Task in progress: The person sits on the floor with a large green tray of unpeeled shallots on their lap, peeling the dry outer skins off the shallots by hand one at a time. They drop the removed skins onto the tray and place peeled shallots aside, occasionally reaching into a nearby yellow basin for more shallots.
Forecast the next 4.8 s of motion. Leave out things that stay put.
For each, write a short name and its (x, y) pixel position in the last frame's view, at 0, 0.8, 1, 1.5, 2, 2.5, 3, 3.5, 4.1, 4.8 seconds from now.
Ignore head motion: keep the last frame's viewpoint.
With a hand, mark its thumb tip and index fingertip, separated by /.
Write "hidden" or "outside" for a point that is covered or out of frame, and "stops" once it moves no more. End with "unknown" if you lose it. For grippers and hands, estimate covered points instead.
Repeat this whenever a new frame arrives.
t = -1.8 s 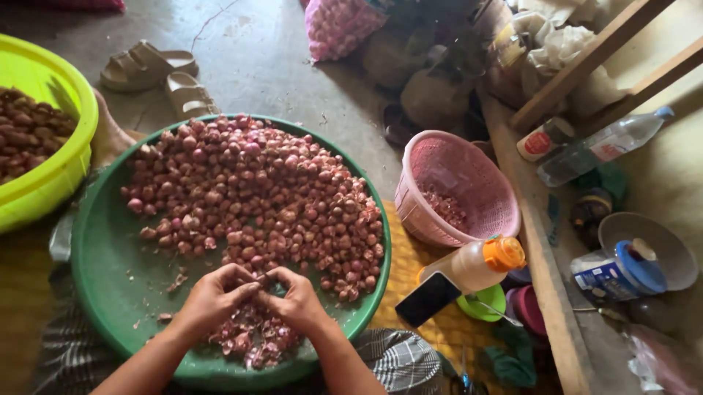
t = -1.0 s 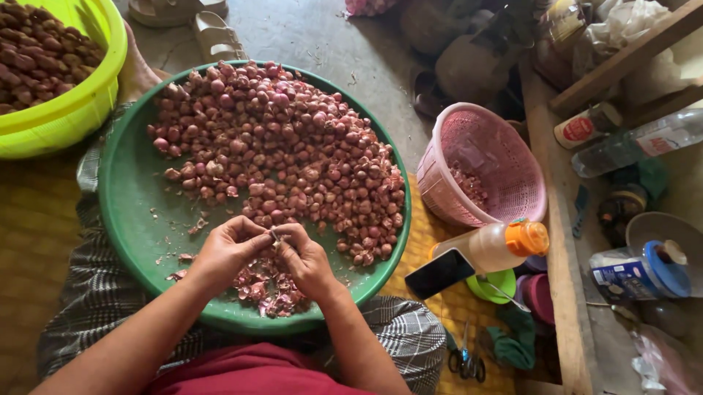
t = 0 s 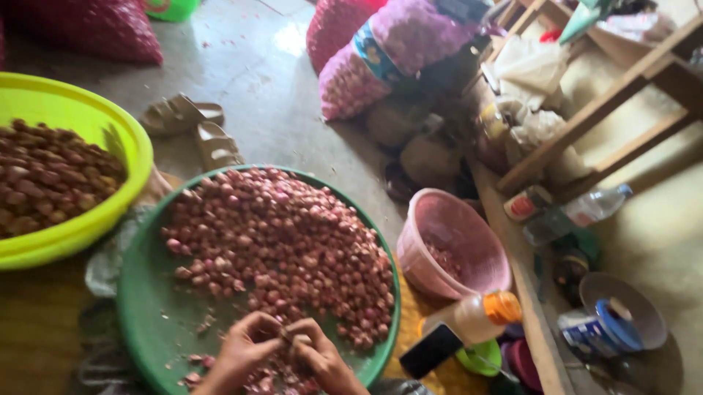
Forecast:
small teal-handled knife: hidden (311, 344) hidden hidden hidden hidden hidden hidden (292, 318) (293, 337)
small red shallot: (283, 335) (302, 330) (300, 332) (291, 327) (274, 313) (274, 296) (280, 309) (286, 313) hidden hidden
left hand: (287, 337)/(285, 325) (302, 333)/(299, 325) (298, 338)/(295, 331) (283, 333)/(285, 321) (266, 318)/(266, 313) (268, 303)/(271, 293) (279, 315)/(275, 308) (278, 314)/(279, 308) (256, 320)/(259, 319) (266, 338)/(271, 330)
right hand: (298, 346)/(290, 332) (319, 333)/(309, 324) (315, 346)/(305, 330) (310, 337)/(298, 320) (292, 322)/(280, 310) (296, 312)/(284, 294) (291, 321)/(285, 310) (287, 324)/(290, 320) (283, 327)/(293, 310) (274, 336)/(274, 334)

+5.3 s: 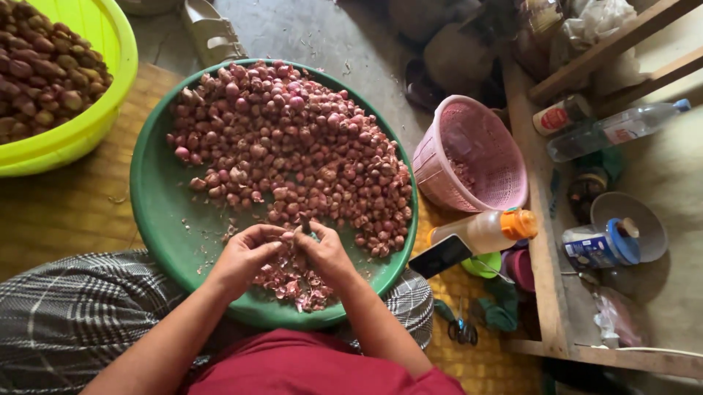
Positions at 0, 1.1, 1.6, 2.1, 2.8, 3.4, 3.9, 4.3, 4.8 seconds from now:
small teal-handled knife: (308, 230) (301, 245) (304, 242) (299, 247) (312, 248) (293, 159) hidden hidden hidden
small red shallot: (289, 236) (281, 241) (285, 243) (281, 239) (298, 242) (278, 221) (289, 232) (285, 238) hidden
left hand: (278, 243)/(285, 232) (278, 240)/(279, 239) (282, 245)/(283, 242) (280, 241)/(275, 236) (293, 243)/(291, 247) (276, 225)/(281, 211) (284, 235)/(284, 231) (280, 242)/(282, 239) (202, 146)/(201, 129)
right hand: (298, 235)/(291, 237) (286, 246)/(287, 235) (286, 252)/(291, 222) (300, 251)/(291, 236) (301, 250)/(300, 236) (299, 156)/(290, 128) (297, 243)/(290, 229) (294, 244)/(290, 236) (316, 235)/(305, 229)

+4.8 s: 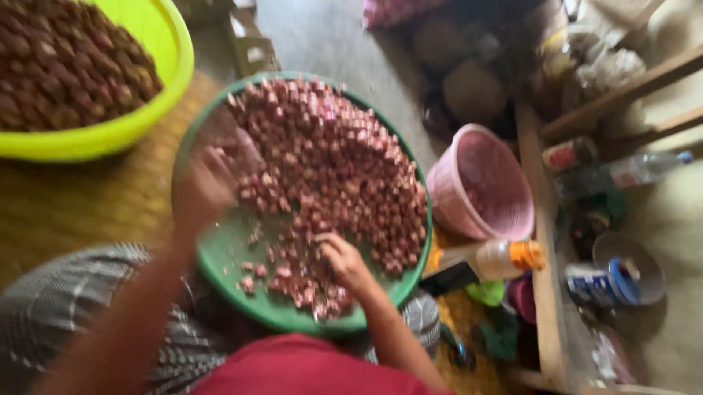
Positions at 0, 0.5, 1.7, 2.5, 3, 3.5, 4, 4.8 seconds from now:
small pink shallot: hidden hidden (312, 247) (315, 244) (334, 67) stops
left hand: (231, 149)/(231, 132) (311, 254)/(317, 248) (307, 254)/(306, 246) (306, 251)/(308, 242) (303, 249)/(307, 243) (304, 246)/(307, 243) (309, 255)/(312, 255) (311, 241)/(307, 238)
right hand: (324, 246)/(314, 239) (322, 268)/(323, 253) (319, 258)/(314, 248) (332, 250)/(322, 245) (320, 258)/(314, 247) (323, 253)/(315, 241) (327, 255)/(319, 245) (311, 255)/(312, 251)

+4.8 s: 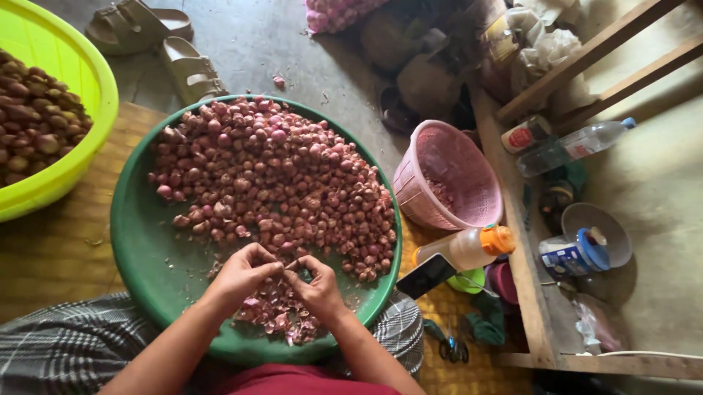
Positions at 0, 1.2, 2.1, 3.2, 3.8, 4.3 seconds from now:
small teal-handled knife: (301, 272) (300, 291) (291, 286) hidden hidden hidden
left hand: (283, 261)/(279, 258) (283, 280)/(280, 268) (272, 272)/(274, 267) (273, 281)/(269, 262) (272, 279)/(266, 264) (271, 270)/(267, 261)
right hand: (285, 274)/(286, 270) (301, 274)/(290, 263) (294, 276)/(284, 272) (292, 283)/(282, 274) (297, 281)/(285, 276) (291, 277)/(283, 269)

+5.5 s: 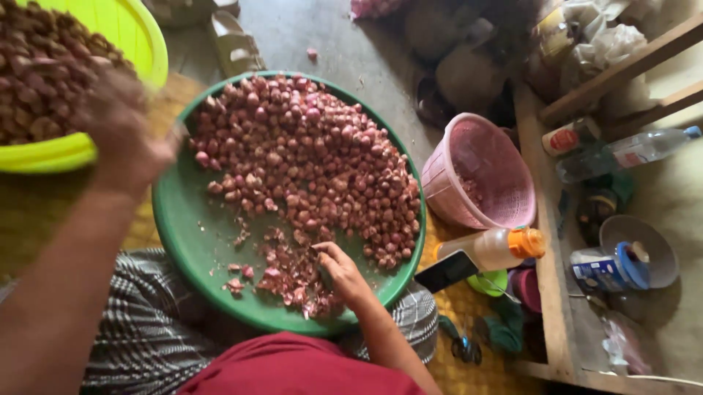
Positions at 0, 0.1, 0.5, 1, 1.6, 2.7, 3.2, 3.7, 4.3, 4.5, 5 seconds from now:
small teal-handled knife: (325, 274) (321, 273) (304, 249) (297, 251) (292, 251) (301, 244) (282, 251) (285, 254) (284, 260) (284, 262) hidden
left hand: (180, 124)/(146, 93) (212, 154)/(220, 149) (260, 216)/(254, 213) (272, 249)/(273, 249) (268, 254)/(268, 252) (275, 251)/(274, 238) (270, 249)/(270, 242) (269, 249)/(272, 244) (264, 247)/(266, 239) (268, 249)/(269, 240) (264, 242)/(266, 228)
right hand: (323, 257)/(315, 251) (318, 256)/(310, 250) (289, 255)/(292, 239) (283, 252)/(282, 247) (280, 247)/(278, 248) (285, 245)/(286, 244) (286, 256)/(279, 239) (289, 249)/(279, 240) (291, 251)/(282, 243) (286, 255)/(276, 247) (299, 248)/(288, 235)

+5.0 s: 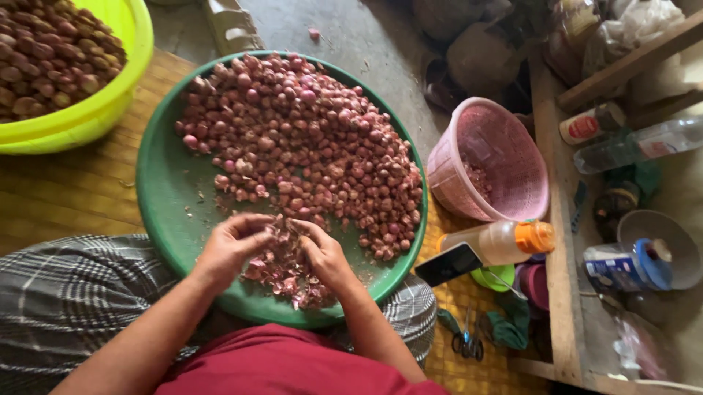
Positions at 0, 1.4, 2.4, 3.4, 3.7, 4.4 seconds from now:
left hand: (268, 230)/(271, 215) (275, 232)/(275, 228) (273, 243)/(275, 234) (270, 240)/(274, 227) stops
right hand: (304, 236)/(294, 223) (297, 244)/(289, 223) (287, 250)/(282, 230) (291, 242)/(280, 229) (291, 242)/(280, 230) (301, 238)/(289, 227)

